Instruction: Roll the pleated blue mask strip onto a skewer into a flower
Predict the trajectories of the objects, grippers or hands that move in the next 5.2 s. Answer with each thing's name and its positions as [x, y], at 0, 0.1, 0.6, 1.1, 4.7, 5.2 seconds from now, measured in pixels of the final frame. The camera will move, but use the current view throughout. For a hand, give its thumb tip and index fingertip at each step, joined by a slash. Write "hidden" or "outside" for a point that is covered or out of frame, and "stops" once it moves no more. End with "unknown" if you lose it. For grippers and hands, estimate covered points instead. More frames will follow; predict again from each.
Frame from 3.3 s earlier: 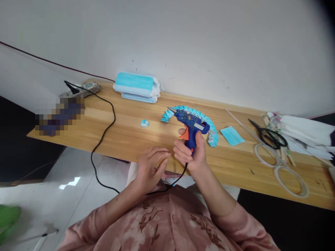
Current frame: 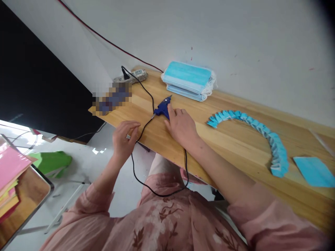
left hand: [136, 127]/[140, 126] [139, 128]/[143, 128] [181, 153]/[186, 154] [194, 164]/[205, 164] unknown
right hand: [166, 120]/[168, 106] [168, 123]/[169, 108] [235, 184]/[230, 174] [319, 206]/[326, 191] [319, 186]/[304, 172] [317, 185]/[304, 172]

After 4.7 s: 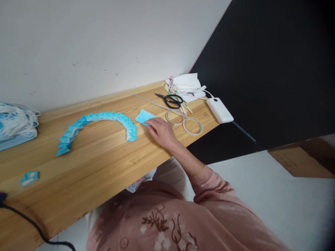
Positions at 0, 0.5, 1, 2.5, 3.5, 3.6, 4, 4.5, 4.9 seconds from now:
pleated blue mask strip: [102, 116] [102, 116] [102, 116] [102, 116] [102, 116] [102, 116] [96, 119] [95, 123] [94, 144]
wooden skewer: hidden hidden hidden [190, 106] [38, 148] [24, 141] [76, 120] [76, 128] [74, 153]
right hand: [149, 126]/[143, 124] [149, 127]/[143, 124] [190, 107]/[185, 105] [198, 109]/[196, 108] [133, 140]/[130, 133] [132, 136]/[127, 124] [120, 130]/[117, 112] [126, 128]/[118, 114] [137, 139]/[117, 130]

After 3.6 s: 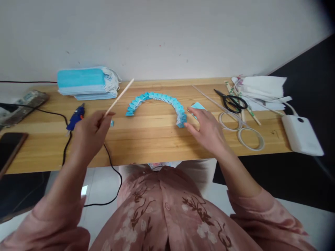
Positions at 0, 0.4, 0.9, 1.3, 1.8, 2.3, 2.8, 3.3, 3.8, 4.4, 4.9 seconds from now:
pleated blue mask strip: [159, 96] [155, 97] [153, 101] [149, 117] [158, 118] stops
wooden skewer: [120, 97] [143, 93] [140, 100] [135, 118] [164, 158] [176, 142] [178, 140] [180, 142] [176, 143] [181, 142] [178, 139]
left hand: [110, 118]/[114, 114] [136, 103]/[131, 94] [134, 111]/[129, 105] [128, 129]/[122, 121] [135, 168]/[143, 161] [158, 151]/[163, 148] [162, 147]/[166, 144] [163, 148]/[168, 145] [157, 151]/[163, 147] [163, 148]/[169, 145] [162, 147]/[167, 143]
right hand: [186, 122]/[185, 110] [171, 114]/[174, 96] [176, 114]/[174, 99] [184, 127]/[170, 113] [218, 126]/[217, 112] [208, 137]/[204, 124] [206, 138]/[201, 122] [206, 139]/[200, 123] [208, 138]/[204, 122] [207, 140]/[200, 123] [190, 142]/[197, 123]

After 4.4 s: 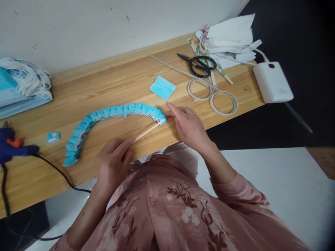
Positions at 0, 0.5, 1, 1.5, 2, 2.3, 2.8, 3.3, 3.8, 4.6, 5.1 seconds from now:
blue hot glue gun: [6, 143] [6, 143] [6, 143] [6, 143] [10, 145] outside [76, 120] [229, 107] [210, 132] [187, 111] [201, 108]
wooden skewer: [149, 131] [145, 129] [145, 131] [27, 174] outside outside outside [57, 146] [138, 138] [67, 110] [90, 114]
small folded blue mask piece: [53, 137] [53, 137] [53, 137] [53, 137] [53, 137] [53, 137] [53, 137] [53, 137] [53, 137] [61, 119] [58, 111]
left hand: [129, 146]/[135, 140] [127, 145]/[133, 138] [121, 151]/[128, 143] [40, 202]/[41, 196] outside outside outside/[10, 178] [57, 176]/[65, 162] [112, 152]/[122, 143] [59, 121]/[56, 115] [82, 127]/[74, 114]
right hand: [177, 119]/[164, 103] [160, 128]/[161, 104] [165, 120]/[164, 95] [69, 140]/[58, 131] [20, 149]/[13, 139] outside unknown

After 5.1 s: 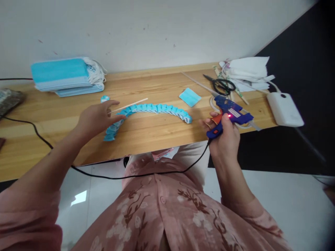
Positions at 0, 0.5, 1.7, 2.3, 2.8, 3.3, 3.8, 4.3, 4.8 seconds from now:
blue hot glue gun: [230, 113] [236, 121] [221, 130] [219, 128] [222, 129] [221, 132] [217, 127] [212, 127] [208, 126]
pleated blue mask strip: [149, 107] [162, 109] [145, 105] [145, 105] [145, 105] [145, 105] [145, 105] [144, 105] [141, 106]
wooden skewer: [129, 105] [170, 103] [170, 121] [167, 125] [168, 116] [189, 117] [192, 120] stops
left hand: [123, 114]/[117, 103] [151, 112]/[153, 109] [151, 128]/[153, 126] [150, 131]/[154, 128] [151, 125]/[155, 122] [170, 123]/[174, 123] [172, 125]/[176, 126] stops
right hand: [224, 112]/[220, 113] [226, 122]/[219, 123] [212, 136]/[203, 141] [213, 135]/[203, 141] [215, 136]/[204, 141] [214, 138]/[202, 144] [209, 133]/[198, 142] [205, 132]/[198, 143] [203, 132]/[198, 144]

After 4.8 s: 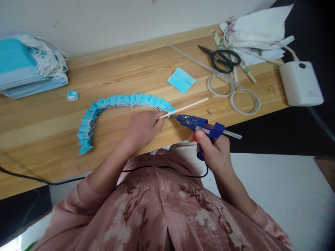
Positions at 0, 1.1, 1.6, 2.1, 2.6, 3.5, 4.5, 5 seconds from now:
blue hot glue gun: [200, 126] [199, 126] [201, 126] [202, 125] [202, 126] [223, 119] [228, 120] [206, 106]
wooden skewer: [183, 109] [183, 108] [183, 108] [183, 108] [183, 108] [148, 119] [151, 121] [151, 121]
left hand: [160, 118]/[164, 121] [160, 118]/[165, 120] [160, 118]/[165, 122] [161, 118]/[164, 122] [161, 118]/[164, 122] [127, 129]/[129, 131] [133, 128]/[134, 130] [134, 129]/[134, 132]
right hand: [196, 129]/[191, 141] [193, 130]/[193, 143] [196, 129]/[195, 143] [196, 129]/[196, 144] [196, 129]/[196, 141] [226, 119]/[207, 127] [230, 121]/[212, 128] [197, 113]/[214, 87]

